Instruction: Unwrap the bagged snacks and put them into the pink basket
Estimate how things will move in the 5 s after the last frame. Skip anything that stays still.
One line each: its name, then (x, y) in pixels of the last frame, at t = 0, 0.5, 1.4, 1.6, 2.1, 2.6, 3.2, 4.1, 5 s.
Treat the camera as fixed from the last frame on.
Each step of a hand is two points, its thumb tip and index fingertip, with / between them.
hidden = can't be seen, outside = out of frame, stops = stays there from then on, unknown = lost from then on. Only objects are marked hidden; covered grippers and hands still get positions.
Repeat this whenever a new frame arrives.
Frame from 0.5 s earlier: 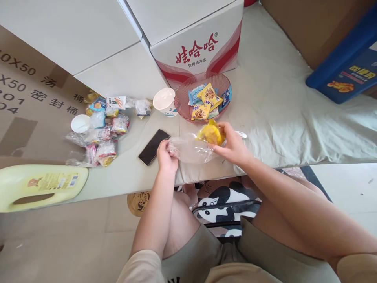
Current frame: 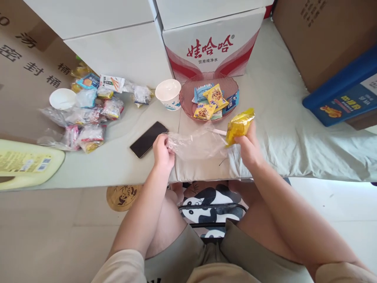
yellow snack packet: (239, 126) (226, 110) (200, 79) stops
clear plastic bag: (197, 146) (204, 155) (200, 158) (201, 157) (214, 148) (209, 145) (204, 147) (206, 156) (206, 182)
left hand: (169, 135)/(164, 143) (178, 133)/(173, 139) (173, 131)/(171, 135) (175, 133)/(169, 132) (182, 139)/(179, 132) (179, 144)/(177, 136) (169, 137)/(168, 131) (166, 132)/(163, 139) (194, 146)/(186, 151)

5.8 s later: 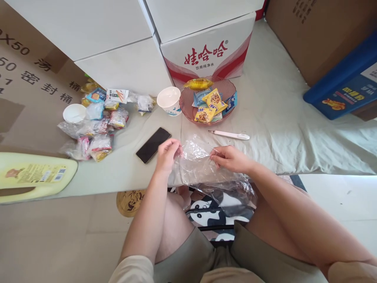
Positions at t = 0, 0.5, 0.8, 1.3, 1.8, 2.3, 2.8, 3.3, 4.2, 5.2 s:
clear plastic bag: (212, 173) (213, 176) (214, 177) (211, 173) (212, 154) (208, 156) (206, 162) (205, 165) (205, 148) (210, 152)
left hand: (179, 143)/(179, 147) (165, 152)/(160, 144) (162, 149)/(161, 144) (171, 146)/(172, 143) (200, 147)/(198, 136) (198, 147)/(195, 141) (198, 147)/(195, 139) (192, 147)/(190, 147) (192, 145)/(189, 143) (214, 150)/(212, 142)
right hand: (210, 159)/(213, 164) (208, 157)/(210, 163) (209, 157)/(213, 163) (210, 154)/(212, 160) (217, 144)/(215, 148) (213, 141)/(213, 139) (215, 148)/(219, 154) (215, 144)/(215, 133) (214, 143)/(217, 141) (211, 148)/(211, 147)

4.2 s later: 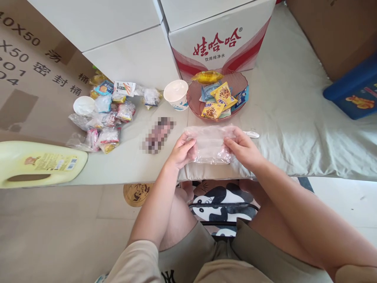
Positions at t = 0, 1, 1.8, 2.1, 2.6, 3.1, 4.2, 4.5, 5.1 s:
clear plastic bag: (211, 145) (216, 148) (176, 84) hidden hidden hidden hidden hidden hidden
clear plastic bag: (151, 97) (151, 97) (151, 97) (151, 97) (151, 97) (151, 96) (218, 141) (198, 126) (208, 131)
small dark blue snack packet: hidden hidden hidden hidden hidden hidden (218, 142) (198, 128) (206, 133)
white utility knife: (244, 133) (244, 133) (244, 133) (244, 133) (244, 133) (244, 133) (244, 133) (236, 131) (221, 135)
left hand: (198, 141)/(195, 138) (221, 147)/(219, 138) (171, 85)/(174, 83) unknown
right hand: (222, 140)/(224, 138) (218, 145)/(218, 144) (209, 153)/(206, 155) (207, 150)/(203, 152) (192, 157)/(189, 160) (191, 166)/(189, 170) (222, 142)/(222, 133) (237, 134)/(235, 127) (226, 141)/(224, 145)

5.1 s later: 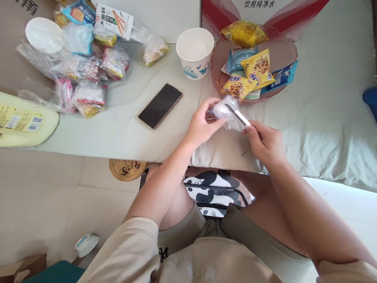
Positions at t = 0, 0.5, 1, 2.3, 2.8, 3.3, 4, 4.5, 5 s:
clear plastic bag: (227, 112) (223, 119) (224, 123) (233, 119) (231, 133) (222, 136) (225, 138) (220, 139) (208, 126)
small dark blue snack packet: (225, 115) (225, 121) (229, 129) (232, 119) (236, 135) (227, 132) (234, 127) (231, 132) (226, 133)
white utility knife: (244, 121) (264, 121) stops
left hand: (225, 117)/(219, 101) (227, 123)/(224, 106) (218, 108)/(215, 111) (205, 117)/(207, 115) (200, 140)/(200, 141) (211, 134)/(209, 135) (223, 107)/(220, 113) (218, 104)/(215, 112) (194, 96)/(192, 106)
right hand: (248, 129)/(242, 133) (263, 127)/(260, 118) (237, 143)/(236, 128) (257, 125)/(266, 107) (275, 140)/(269, 137) (241, 142)/(234, 131) (241, 137)/(239, 132) (232, 136)/(236, 122) (223, 143)/(220, 129)

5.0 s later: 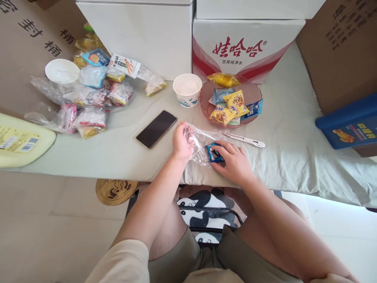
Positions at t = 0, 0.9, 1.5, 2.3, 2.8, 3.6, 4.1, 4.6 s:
clear plastic bag: (200, 146) (210, 152) (218, 165) (206, 153) (215, 151) (217, 146) (218, 158) (223, 186)
small dark blue snack packet: (215, 153) (212, 108) stops
left hand: (188, 122)/(186, 130) (187, 126)/(183, 132) (208, 148)/(205, 139) (172, 115)/(173, 124) (174, 115)/(174, 124) (189, 136)/(188, 128) (181, 127)/(179, 135) (205, 144)/(198, 148)
right hand: (214, 161)/(211, 149) (236, 133)/(234, 126) (230, 145)/(232, 149) (234, 152)/(233, 134) (247, 138)/(258, 124) (245, 144)/(243, 138) (259, 143)/(252, 154) (231, 155)/(225, 146)

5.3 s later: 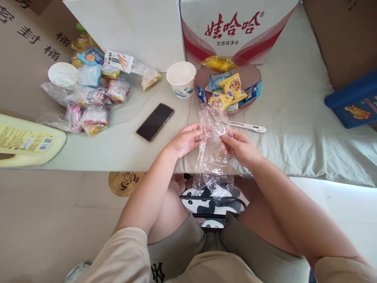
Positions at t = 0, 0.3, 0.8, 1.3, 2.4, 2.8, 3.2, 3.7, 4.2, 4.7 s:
clear plastic bag: (214, 151) (211, 148) (211, 147) (211, 145) (213, 146) (212, 146) (213, 146) (213, 146) (211, 145) (209, 145)
left hand: (205, 132)/(205, 127) (203, 121)/(200, 125) (204, 126)/(199, 128) (197, 116)/(196, 124) (198, 126)/(193, 125) (196, 119)/(192, 124) (192, 121)/(192, 122) (194, 133)/(188, 126) (185, 126)/(180, 118) (192, 131)/(183, 135)

